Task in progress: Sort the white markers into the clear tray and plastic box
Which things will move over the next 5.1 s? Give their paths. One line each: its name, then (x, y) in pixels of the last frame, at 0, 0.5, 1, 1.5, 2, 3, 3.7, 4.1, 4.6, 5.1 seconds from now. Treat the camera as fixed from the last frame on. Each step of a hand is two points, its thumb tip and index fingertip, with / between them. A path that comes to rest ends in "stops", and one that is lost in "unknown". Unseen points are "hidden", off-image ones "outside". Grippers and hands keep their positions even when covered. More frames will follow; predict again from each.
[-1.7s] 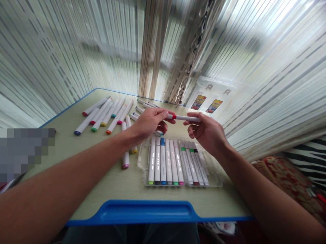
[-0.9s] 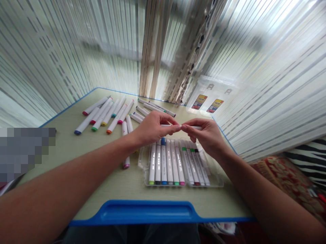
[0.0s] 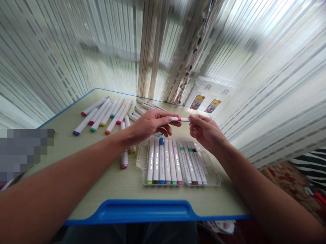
white marker with red band: (185, 119) (184, 122) (181, 128) (181, 118) (185, 114) (183, 122) (181, 126) (179, 118) (181, 114) (182, 117)
left hand: (174, 121)/(182, 119) (174, 122)/(177, 123) (180, 130)/(175, 130) (170, 115)/(173, 118) (171, 110)/(178, 112) (175, 124)/(174, 123) (180, 127)/(177, 127) (170, 116)/(173, 117) (167, 108)/(171, 113) (169, 115)/(172, 116)
right hand: (189, 115)/(191, 121) (187, 118)/(190, 123) (176, 129)/(183, 129) (189, 116)/(186, 118) (198, 111)/(191, 112) (184, 123)/(186, 122) (180, 126)/(184, 127) (188, 117)/(185, 118) (196, 110)/(189, 113) (196, 110)/(191, 116)

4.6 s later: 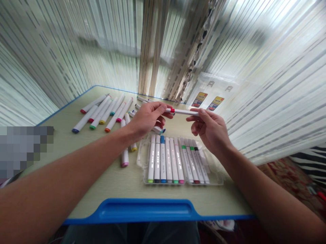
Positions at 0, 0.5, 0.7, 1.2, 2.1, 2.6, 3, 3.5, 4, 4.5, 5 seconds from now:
white marker with red band: (182, 112) (184, 114) (182, 116) (182, 124) (180, 116) (181, 116) (179, 120) (180, 125) (180, 121) (184, 114) (185, 113)
left hand: (168, 105)/(173, 110) (170, 113)/(173, 114) (172, 115)/(172, 116) (179, 125)/(176, 124) (168, 114)/(173, 112) (167, 113)/(173, 110) (173, 119)/(174, 115) (181, 127)/(177, 123) (177, 121)/(176, 120) (172, 112)/(172, 115) (170, 112)/(175, 111)
right hand: (198, 108)/(191, 111) (199, 107)/(193, 113) (194, 111)/(191, 116) (181, 123)/(183, 125) (192, 113)/(187, 115) (193, 114)/(189, 115) (185, 119)/(185, 119) (178, 129)/(181, 127) (187, 117)/(185, 120) (199, 108)/(192, 112) (199, 109)/(194, 113)

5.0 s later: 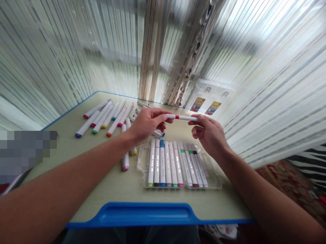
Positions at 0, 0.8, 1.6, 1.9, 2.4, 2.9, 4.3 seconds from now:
white marker with red band: (184, 118) (182, 122) (180, 129) (179, 125) (180, 121) (182, 119) (180, 130)
left hand: (169, 117)/(174, 116) (173, 123)/(172, 122) (181, 132)/(177, 132) (176, 124)/(175, 125) (173, 116)/(170, 123) (166, 115)/(171, 118) (183, 132)/(178, 132)
right hand: (197, 114)/(192, 117) (189, 119)/(188, 123) (179, 131)/(183, 131) (183, 125)/(183, 125) (195, 114)/(187, 119) (197, 112)/(189, 119) (180, 130)/(182, 131)

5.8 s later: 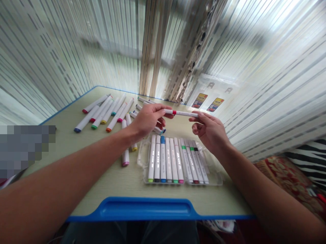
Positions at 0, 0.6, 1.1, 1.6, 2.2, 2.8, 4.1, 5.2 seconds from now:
white marker with red band: (182, 113) (183, 114) (182, 118) (179, 123) (178, 123) (176, 116) (184, 129) (177, 118)
left hand: (167, 112)/(173, 111) (171, 113)/(174, 112) (175, 118)/(172, 119) (180, 124)/(174, 125) (177, 122)/(175, 121) (164, 107)/(165, 113) (192, 140)/(193, 134) (166, 108)/(165, 110)
right hand: (196, 112)/(193, 114) (193, 114)/(192, 115) (189, 117)/(189, 119) (182, 125)/(185, 126) (179, 126)/(180, 126) (187, 118)/(183, 118) (177, 131)/(179, 134) (182, 124)/(182, 122)

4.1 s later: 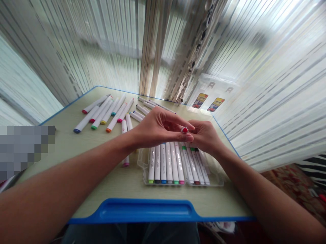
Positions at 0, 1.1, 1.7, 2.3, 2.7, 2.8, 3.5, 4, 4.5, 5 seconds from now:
white marker with red band: (185, 129) (177, 118) (179, 128) (178, 132) (184, 121) (185, 119) (178, 121) (187, 136) (200, 136) (202, 124)
left hand: (193, 141)/(194, 134) (166, 108)/(166, 110) (175, 130)/(179, 131) (177, 134)/(178, 135) (176, 128)/(176, 127) (176, 126)/(175, 126) (172, 111)/(171, 118) (184, 121)/(183, 117) (180, 122)/(181, 117) (177, 120)/(178, 117)
right hand: (178, 132)/(179, 134) (182, 124)/(182, 122) (182, 134)/(179, 126) (178, 139)/(175, 130) (193, 120)/(192, 117) (197, 114)/(195, 115) (183, 125)/(185, 128) (180, 132)/(179, 130) (193, 126)/(185, 113) (200, 113)/(200, 109)

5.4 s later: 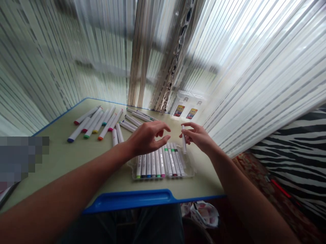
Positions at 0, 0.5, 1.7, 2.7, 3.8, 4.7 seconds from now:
white marker with red band: (183, 139) hidden hidden (182, 161) stops
white marker with purple band: (134, 121) (134, 121) (134, 121) (134, 121) (157, 131) (157, 125)
left hand: (169, 138)/(170, 135) (182, 174)/(183, 167) (184, 177)/(184, 172) (164, 130)/(161, 132) (144, 121)/(143, 124) (149, 125)/(150, 123)
right hand: (180, 130)/(182, 126) (177, 142)/(176, 136) (178, 149)/(176, 146) (165, 131)/(165, 133) (166, 136)/(165, 138) (164, 132)/(169, 129)

